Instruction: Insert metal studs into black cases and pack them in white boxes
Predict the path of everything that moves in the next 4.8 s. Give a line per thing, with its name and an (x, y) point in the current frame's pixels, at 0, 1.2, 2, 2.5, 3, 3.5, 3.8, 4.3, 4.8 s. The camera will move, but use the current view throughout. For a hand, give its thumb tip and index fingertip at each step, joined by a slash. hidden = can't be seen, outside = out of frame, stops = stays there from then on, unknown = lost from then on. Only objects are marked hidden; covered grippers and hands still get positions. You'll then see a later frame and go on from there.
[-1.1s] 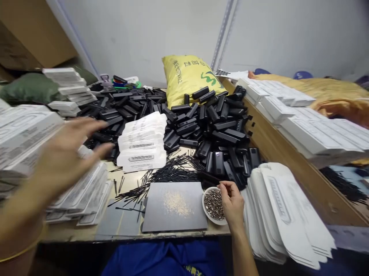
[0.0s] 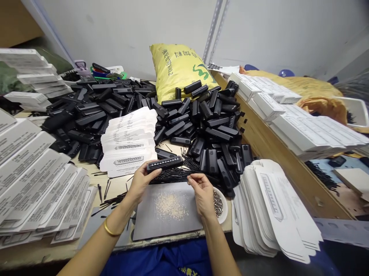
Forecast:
black plastic case: (165, 163) (172, 193) (175, 165) (175, 165) (175, 165) (175, 165) (177, 164) (170, 178) hidden
white printed box: (126, 162) (126, 162) (137, 166) (150, 202) (160, 212) (165, 204) (148, 177) (161, 189) (157, 172)
left hand: (160, 168)/(159, 162) (178, 193)/(176, 183) (141, 169)/(141, 160) (164, 183)/(165, 170) (173, 184)/(160, 169) (170, 192)/(162, 170) (162, 190)/(153, 171) (162, 198)/(167, 177) (165, 184)/(156, 165)
right hand: (190, 179)/(192, 177) (206, 184)/(204, 186) (156, 164)/(157, 164) (174, 169)/(174, 167) (175, 170)/(176, 174) (181, 176)/(179, 177) (179, 175)/(179, 167) (177, 179)/(173, 175) (177, 165)/(177, 168)

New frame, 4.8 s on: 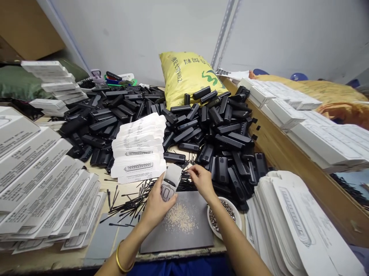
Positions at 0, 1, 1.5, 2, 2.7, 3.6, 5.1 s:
white printed box: (170, 182) (174, 197) (141, 179) hidden hidden hidden hidden
black plastic case: (174, 158) (174, 158) (174, 158) (174, 158) (174, 162) (167, 183) (162, 186)
left hand: (175, 193)/(166, 172) (184, 198)/(168, 172) (152, 187)/(140, 157) (113, 150)/(110, 134) (177, 161)/(178, 155) (169, 177)/(169, 174) (162, 180)/(162, 175)
right hand: (187, 172)/(187, 175) (181, 185)/(175, 182) (200, 189)/(197, 176) (216, 198)/(214, 202) (218, 192)/(216, 190) (190, 192)/(186, 195) (195, 205)/(192, 204)

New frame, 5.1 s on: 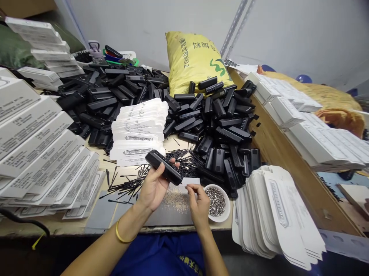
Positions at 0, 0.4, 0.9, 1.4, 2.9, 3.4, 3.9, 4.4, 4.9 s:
black plastic case: (164, 167) (176, 175) (188, 160) (188, 160) (188, 160) (183, 168) hidden hidden hidden
white printed box: (136, 153) (136, 153) (135, 154) (144, 195) (168, 196) (159, 171) (160, 169) (170, 172) (166, 177)
left hand: (163, 163)/(163, 159) (185, 178)/(182, 170) (142, 159)/(142, 151) (158, 179)/(169, 178) (173, 203)/(173, 184) (155, 182)/(159, 162) (163, 181)/(156, 157) (173, 183)/(167, 159) (173, 182)/(165, 160)
right hand: (191, 188)/(187, 188) (206, 176)/(203, 176) (154, 162)/(155, 158) (174, 160)/(180, 160) (180, 172)/(181, 172) (196, 165)/(190, 162) (177, 168)/(179, 170) (180, 170)/(178, 171) (169, 174)/(166, 172)

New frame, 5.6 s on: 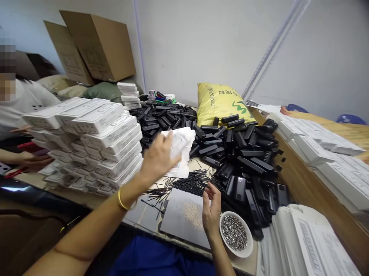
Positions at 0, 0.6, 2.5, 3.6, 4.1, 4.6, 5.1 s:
white printed box: (178, 146) (112, 117) hidden hidden hidden hidden hidden
left hand: (179, 155)/(172, 134) (125, 118)/(109, 115) (206, 162)/(209, 156) (168, 185)/(166, 175) (185, 195)/(185, 188) (177, 182)/(175, 174) (196, 183)/(198, 177)
right hand: (207, 194)/(209, 184) (203, 200)/(200, 198) (238, 216)/(235, 215) (228, 204)/(228, 201) (221, 195)/(219, 192) (224, 195)/(224, 193) (233, 197)/(232, 200)

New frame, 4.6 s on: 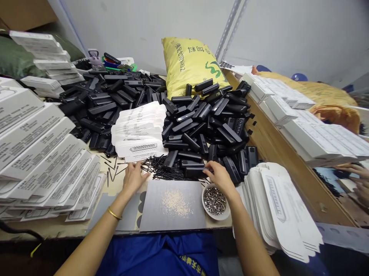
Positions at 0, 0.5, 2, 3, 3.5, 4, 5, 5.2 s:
black plastic case: (195, 172) (195, 172) (163, 176) (181, 170) stops
white printed box: (141, 149) (141, 149) (141, 149) (141, 149) (144, 149) (153, 167) (176, 222) (173, 221)
left hand: (151, 172)/(147, 163) (172, 168)/(174, 161) (156, 170)/(161, 167) (169, 167)/(169, 161) (146, 155)/(144, 146) (158, 168)/(159, 169) (184, 192)/(177, 173) (184, 193)/(170, 171)
right hand: (203, 171)/(202, 169) (211, 172)/(210, 175) (183, 181)/(181, 181) (187, 168)/(185, 170) (173, 170)/(171, 174) (174, 165)/(175, 156) (189, 178)/(182, 181) (186, 176)/(184, 180)

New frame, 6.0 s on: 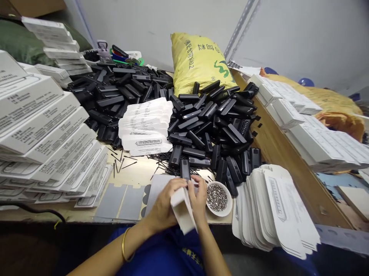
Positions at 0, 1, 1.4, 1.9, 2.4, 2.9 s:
white printed box: (183, 209) (172, 166) (178, 167) (178, 176) (172, 174) (99, 104)
left hand: (191, 209)/(188, 186) (174, 176)/(169, 157) (174, 176)/(175, 157) (181, 181)/(179, 162) (179, 179)/(174, 163) (124, 121)/(94, 85)
right hand: (188, 182)/(189, 178) (189, 171)/(187, 172) (198, 169)/(190, 169) (184, 168)/(181, 166) (178, 177)/(175, 167) (197, 177)/(197, 167)

